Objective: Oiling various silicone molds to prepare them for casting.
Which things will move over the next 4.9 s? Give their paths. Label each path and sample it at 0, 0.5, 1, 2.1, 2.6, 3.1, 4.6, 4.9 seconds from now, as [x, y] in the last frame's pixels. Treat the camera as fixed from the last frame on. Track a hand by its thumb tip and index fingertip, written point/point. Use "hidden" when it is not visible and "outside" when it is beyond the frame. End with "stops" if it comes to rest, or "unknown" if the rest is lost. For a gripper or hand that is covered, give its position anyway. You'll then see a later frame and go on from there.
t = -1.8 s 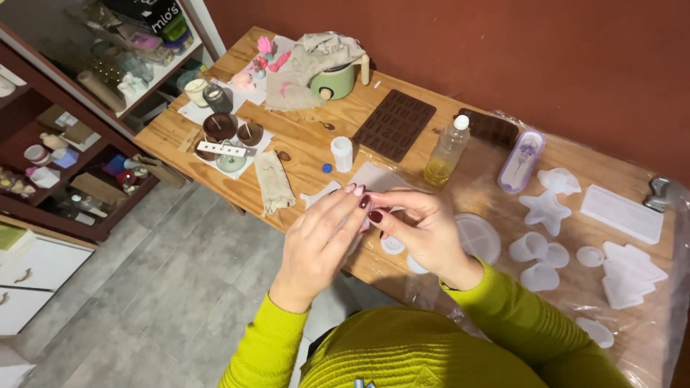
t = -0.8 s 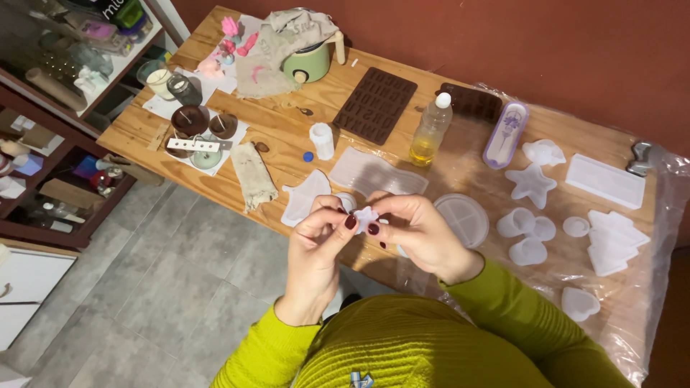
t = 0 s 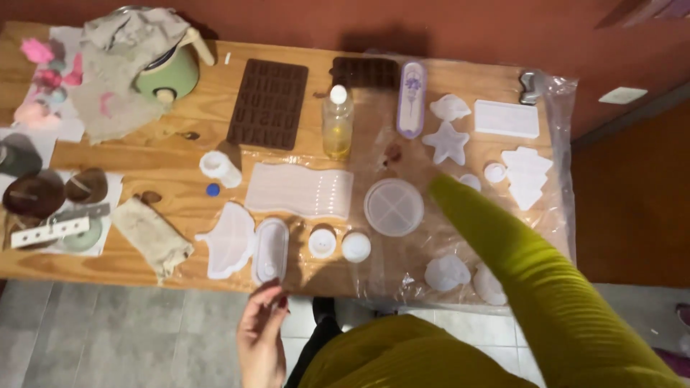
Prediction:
tiny flower-shaped silicone mold: [366, 198] [387, 174] stops
tall cylindrical silicone mold: [452, 194] [452, 194] [452, 194] [372, 305] [353, 302] [383, 257] [300, 296] [303, 303]
plastic bottle of yellow oil: [337, 124] [337, 124] [337, 124] [337, 124] [337, 124] [337, 124] [353, 207] [386, 220]
left hand: [283, 310]/[276, 290] [269, 285]/[266, 272] [326, 259]/[330, 249] [406, 315]/[388, 294] [369, 327]/[358, 310] [410, 349]/[394, 348] [303, 346]/[269, 332] [320, 376]/[283, 366]
right hand: [389, 166]/[386, 161] [419, 147]/[418, 137] [572, 250]/[574, 239] [420, 340]/[403, 315] [398, 345]/[385, 340] [409, 274]/[388, 256] [350, 257]/[335, 224] [358, 260]/[317, 283]

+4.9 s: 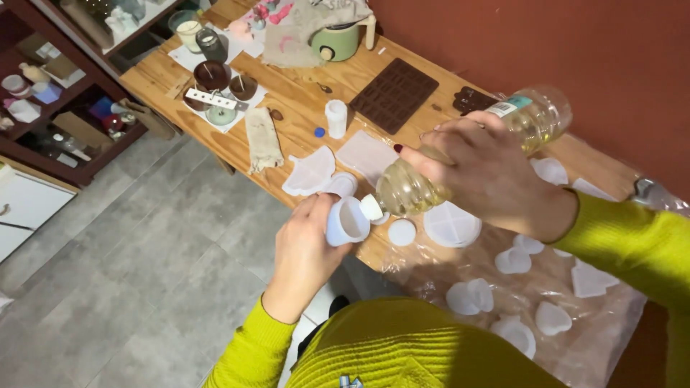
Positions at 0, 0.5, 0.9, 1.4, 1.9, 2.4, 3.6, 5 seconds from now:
tall cylindrical silicone mold: [347, 221] [352, 231] [357, 229] [373, 216] [380, 191] [384, 186] [376, 208] [385, 211]
plastic bottle of yellow oil: [469, 151] [473, 159] [479, 158] [467, 163] [467, 125] stops
left hand: [351, 240]/[338, 207] [361, 244]/[344, 217] [367, 243]/[349, 216] [379, 218]/[368, 182] [383, 190]/[379, 161] [393, 187]/[389, 159] [361, 174]/[365, 169] [398, 199]/[387, 167]
right hand: [431, 168]/[403, 152] [436, 184]/[399, 163] [443, 183]/[408, 164] [447, 201]/[442, 139] [454, 131]/[475, 107] [442, 180]/[436, 154] [374, 257]/[370, 204] [383, 256]/[373, 227]

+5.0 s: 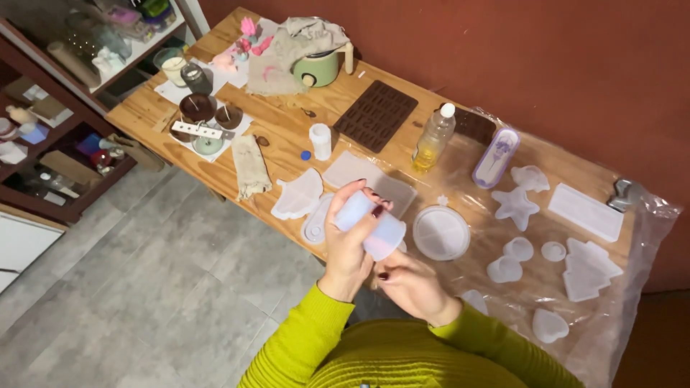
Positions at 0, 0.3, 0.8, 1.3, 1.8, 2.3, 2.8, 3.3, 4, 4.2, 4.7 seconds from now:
tall cylindrical silicone mold: [370, 225] [372, 226] [388, 218] [367, 222] [381, 235] [373, 235] [365, 232] [365, 236] [370, 249] [385, 240] [360, 231]
left hand: [380, 212]/[366, 183] [357, 197]/[354, 184] [367, 203]/[352, 174] [369, 199]/[361, 185] [396, 230]/[376, 192] [387, 226]/[374, 212] [342, 203]/[349, 197] [337, 199]/[355, 200] [381, 237]/[373, 221] [392, 262]/[394, 230] [336, 198]/[348, 198]
right hand: [373, 270]/[361, 242] [367, 260]/[361, 238] [394, 236]/[390, 220] [372, 268]/[366, 238] [394, 247]/[381, 222] [406, 247]/[395, 240] [369, 270]/[370, 235] [367, 287]/[362, 252] [382, 265]/[370, 249] [387, 248]/[376, 240] [375, 256]/[379, 240]

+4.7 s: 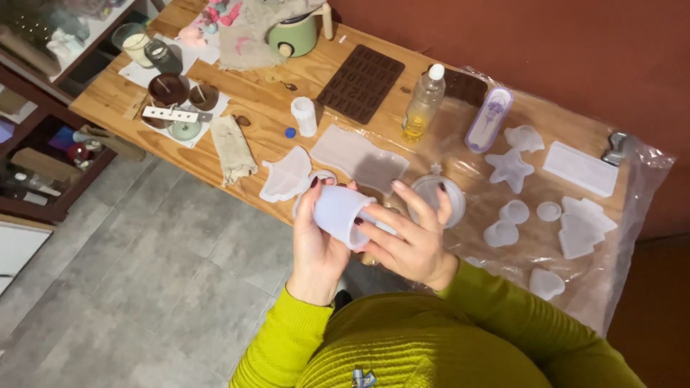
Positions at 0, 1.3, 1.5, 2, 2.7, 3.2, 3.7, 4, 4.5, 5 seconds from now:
tall cylindrical silicone mold: [344, 216] [434, 180] [469, 142] [465, 151] stops
short cup-shaped silicone mold: [500, 234] [500, 234] [500, 234] [495, 227] [381, 214] [355, 203] [348, 216] [355, 217] [360, 208] [358, 209]
left hand: [314, 184]/[327, 182] [344, 221]/[345, 206] [337, 229]/[340, 220] [340, 223]/[344, 219] [381, 186]/[388, 184] [346, 173]/[349, 176] [339, 176]/[351, 186] [350, 182]/[360, 185] [352, 179]/[364, 177] [377, 204]/[372, 187]
right hand: [361, 241]/[363, 224] [441, 177]/[442, 174] [473, 153]/[471, 144] [498, 220]/[506, 212] [412, 241]/[406, 232] [371, 226]/[370, 215] [378, 264]/[380, 221] [364, 269]/[367, 216] [377, 241]/[382, 192] [378, 221]/[363, 213]

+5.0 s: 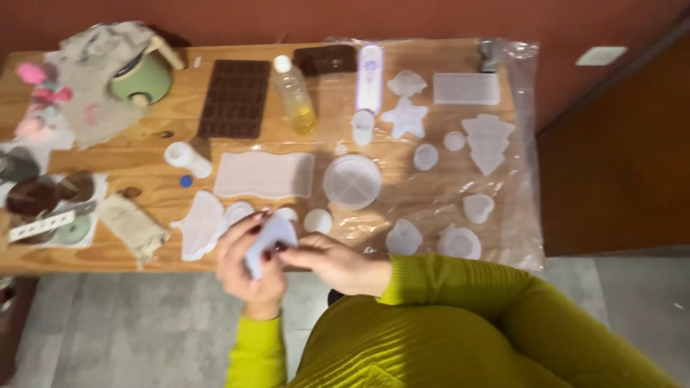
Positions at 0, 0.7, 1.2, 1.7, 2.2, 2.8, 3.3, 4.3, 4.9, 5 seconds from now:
short cup-shaped silicone mold: [271, 244] [256, 249] [232, 272] [241, 257] [305, 193] [392, 133] [394, 127] [391, 155] [402, 197] [402, 197]
left hand: [267, 245]/[256, 229] [257, 235]/[243, 235] [187, 244]/[213, 243] [203, 234]/[225, 231] [266, 184]/[302, 156] [389, 110]/[396, 103] [361, 91]/[393, 92] [357, 129]/[398, 127] [281, 253]/[299, 246] [282, 251]/[299, 244]
right hand: [280, 258]/[264, 255] [276, 258]/[256, 257] [253, 319]/[227, 279] [262, 274]/[248, 262] [344, 184]/[332, 185] [377, 174]/[382, 134] [522, 132]/[508, 113] [411, 184]/[417, 178] [419, 192]/[420, 175] [428, 180]/[430, 166]

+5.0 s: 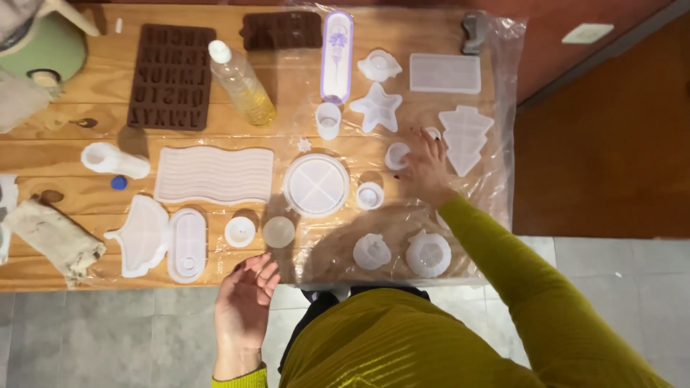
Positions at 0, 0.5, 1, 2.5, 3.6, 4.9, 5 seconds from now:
short cup-shaped silicone mold: [398, 156] [277, 249] [203, 277] [221, 284] [219, 287] [394, 154] [379, 149]
left hand: [234, 268]/[255, 258] [239, 231]/[265, 205] [163, 254]/[199, 252] [192, 301]/[197, 268] [183, 252]/[205, 232] [259, 248]/[292, 240] [253, 252]/[284, 245]
right hand: [401, 173]/[403, 158] [283, 275]/[278, 263] [230, 300]/[220, 294] [248, 304]/[229, 268] [221, 320]/[206, 293] [386, 165]/[390, 131] [373, 162]/[375, 127]

